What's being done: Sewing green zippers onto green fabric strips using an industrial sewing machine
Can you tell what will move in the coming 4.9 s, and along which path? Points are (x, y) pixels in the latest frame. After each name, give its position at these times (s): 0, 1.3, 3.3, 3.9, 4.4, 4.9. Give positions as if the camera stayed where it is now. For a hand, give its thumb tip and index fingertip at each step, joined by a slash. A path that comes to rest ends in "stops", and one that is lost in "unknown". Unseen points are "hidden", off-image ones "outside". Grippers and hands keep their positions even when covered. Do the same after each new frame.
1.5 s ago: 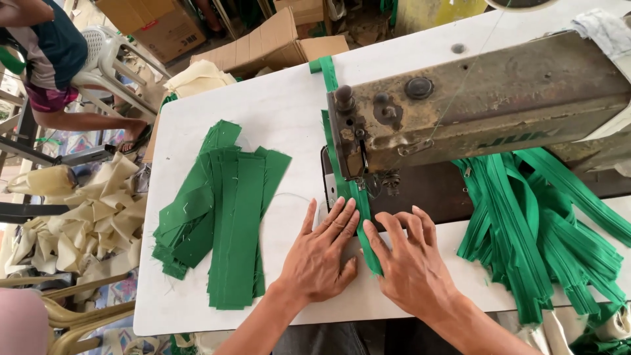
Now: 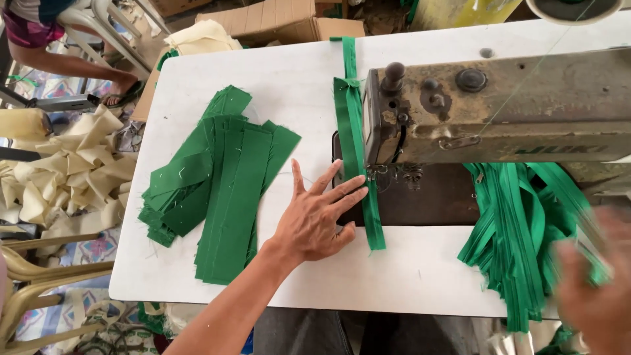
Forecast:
green fabric strip with sewn zipper: (355, 158) (350, 143) (350, 81) stops
green fabric strip: hidden hidden (242, 202) (235, 208) (366, 263) (370, 264)
left hand: (352, 223)/(366, 189) (383, 218)/(368, 180) (257, 170)/(245, 156) (240, 168)/(227, 177) (354, 229)/(343, 215) (369, 252)/(364, 223)

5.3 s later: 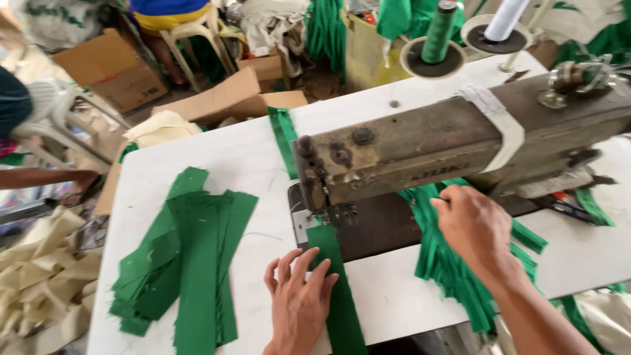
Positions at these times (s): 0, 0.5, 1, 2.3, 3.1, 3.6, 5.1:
green fabric strip: (336, 291) (318, 290) (318, 290) (335, 306) (337, 301) (343, 310) (336, 304)
green zipper: (434, 222) (373, 297) outside hidden (341, 314) (361, 317) (350, 307)
left hand: (332, 274)/(327, 268) (401, 292)/(397, 284) outside/(376, 334) (321, 274)/(313, 250) (328, 276)/(329, 260) (329, 273)/(331, 260) (335, 277)/(324, 260)
right hand: (437, 201)/(444, 203) (395, 341)/outside (380, 344)/(382, 314) unknown

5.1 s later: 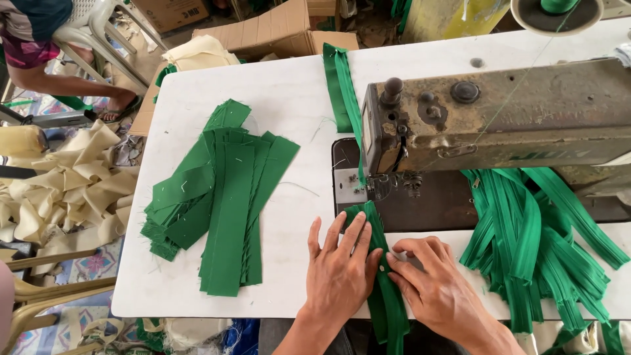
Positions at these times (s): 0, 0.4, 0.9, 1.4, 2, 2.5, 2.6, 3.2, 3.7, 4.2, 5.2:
green fabric strip: (373, 274) (372, 272) (359, 271) stops
green zipper: (389, 281) (389, 283) (372, 281) (372, 289) (374, 282) stops
right hand: (389, 275)/(389, 263) (389, 277)/(389, 264) (376, 279)/(381, 269) (381, 214)/(380, 199) (391, 218)/(380, 217) (387, 221)/(381, 218) (389, 222)/(381, 218) (389, 220)/(383, 218) (382, 223)/(385, 219) (383, 223)/(386, 222) (385, 211)/(384, 205)

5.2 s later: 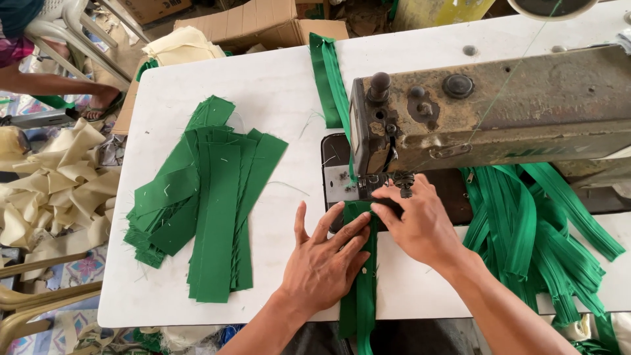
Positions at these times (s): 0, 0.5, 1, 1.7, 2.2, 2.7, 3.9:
green fabric strip: (354, 268) (379, 227) (381, 229) (355, 278) (354, 277) (358, 277) (359, 261)
green zipper: (367, 282) (394, 227) (394, 231) (370, 293) (366, 293) (371, 296) (375, 271)
left hand: (367, 252)/(366, 231) (386, 258)/(391, 221) (383, 271)/(390, 226) (370, 254)/(367, 231) (369, 254)/(368, 227) (371, 252)/(365, 222) (368, 216)/(358, 190)

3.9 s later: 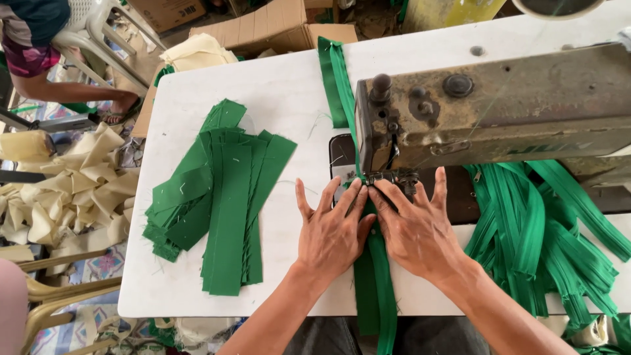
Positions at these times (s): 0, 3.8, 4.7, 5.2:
green zipper: (381, 268) (383, 259) (381, 253) (381, 251)
left hand: (374, 215)/(364, 190) (372, 208)/(365, 186) (360, 203)/(355, 191) (360, 203)/(353, 194)
right hand: (382, 214)/(373, 188) (464, 217)/(458, 216) (383, 203)/(375, 204) (385, 202)/(375, 203)

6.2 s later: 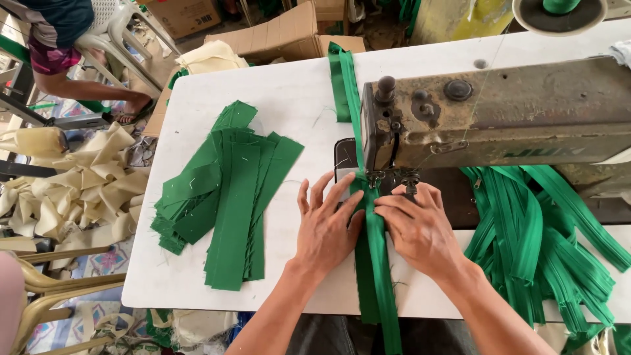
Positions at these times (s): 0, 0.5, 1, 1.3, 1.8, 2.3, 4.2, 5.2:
green fabric strip: (366, 248) (367, 252) (368, 251) (368, 250) (367, 247) (361, 245) (363, 230) (366, 227)
green zipper: (381, 260) (385, 260) (384, 261) (382, 260) (382, 258) (377, 257) (383, 249) (404, 214)
left hand: (361, 209)/(362, 196) (374, 221)/(369, 214) (371, 220)/(371, 220) (365, 228)/(360, 231) (370, 237)/(362, 189) (365, 237)/(367, 204) (364, 220)/(367, 195) (365, 207)/(354, 195)
right hand: (384, 213)/(378, 213) (391, 208)/(380, 209) (389, 212)/(380, 212) (388, 225)/(378, 221) (387, 222)/(377, 218) (383, 229)/(372, 219) (525, 314)/(522, 284) (395, 203)/(385, 204)

